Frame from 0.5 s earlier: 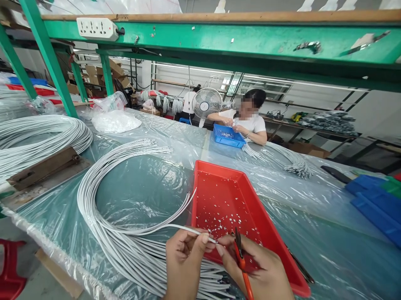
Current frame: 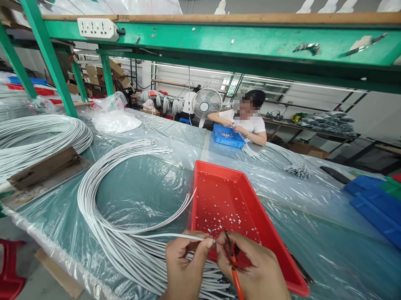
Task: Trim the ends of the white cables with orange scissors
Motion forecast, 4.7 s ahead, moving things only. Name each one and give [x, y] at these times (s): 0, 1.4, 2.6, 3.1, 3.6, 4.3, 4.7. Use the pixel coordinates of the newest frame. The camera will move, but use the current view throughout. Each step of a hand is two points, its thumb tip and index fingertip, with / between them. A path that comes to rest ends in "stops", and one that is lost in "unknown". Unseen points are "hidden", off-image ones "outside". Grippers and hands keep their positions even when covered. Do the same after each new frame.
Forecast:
orange-handled scissors: [234, 262] [242, 262] [240, 242] [266, 260] [231, 265] [239, 259] [248, 247]
white cable: [175, 235] [182, 227] [182, 245] [182, 232] [185, 228] [182, 223] [185, 224]
left hand: [211, 240]/[213, 241] [219, 239]/[223, 246] [218, 240]/[216, 242] [215, 229]/[215, 243] [218, 228]/[217, 243] [222, 233]/[225, 250] [220, 231]/[224, 251]
right hand: [220, 247]/[220, 247] [242, 263]/[251, 269] [226, 244]/[223, 261] [235, 246]/[229, 245] [245, 255]/[233, 262] [235, 255]/[237, 265] [229, 233]/[234, 247]

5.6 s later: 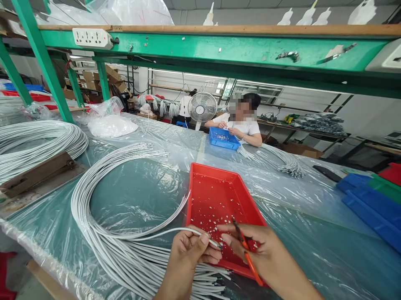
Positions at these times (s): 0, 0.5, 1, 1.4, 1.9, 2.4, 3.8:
orange-handled scissors: [246, 247] [246, 262] [230, 268] [232, 260] [222, 250] [233, 210] [232, 254]
white cable: [182, 228] [181, 228] [183, 229] [203, 247] [202, 246] [198, 235] [201, 238]
left hand: [209, 230]/[209, 237] [210, 233]/[211, 248] [210, 251]/[210, 260] [209, 254]/[219, 254] [211, 245]/[218, 262] [205, 236]/[210, 239] [204, 240]/[210, 243]
right hand: [224, 236]/[224, 241] [227, 255]/[214, 257] [242, 264]/[229, 264] [230, 255]/[222, 262] [220, 243]/[220, 247] [230, 209]/[231, 215] [209, 242]/[211, 246]

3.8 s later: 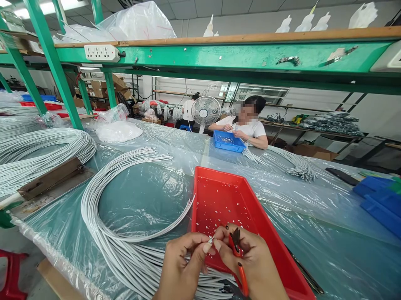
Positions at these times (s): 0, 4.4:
orange-handled scissors: [238, 258] [227, 283]
white cable: [207, 241] [175, 229]
left hand: [209, 243]/[215, 246] [202, 246]/[201, 260]
right hand: [214, 246]/[216, 249] [210, 264]/[207, 268]

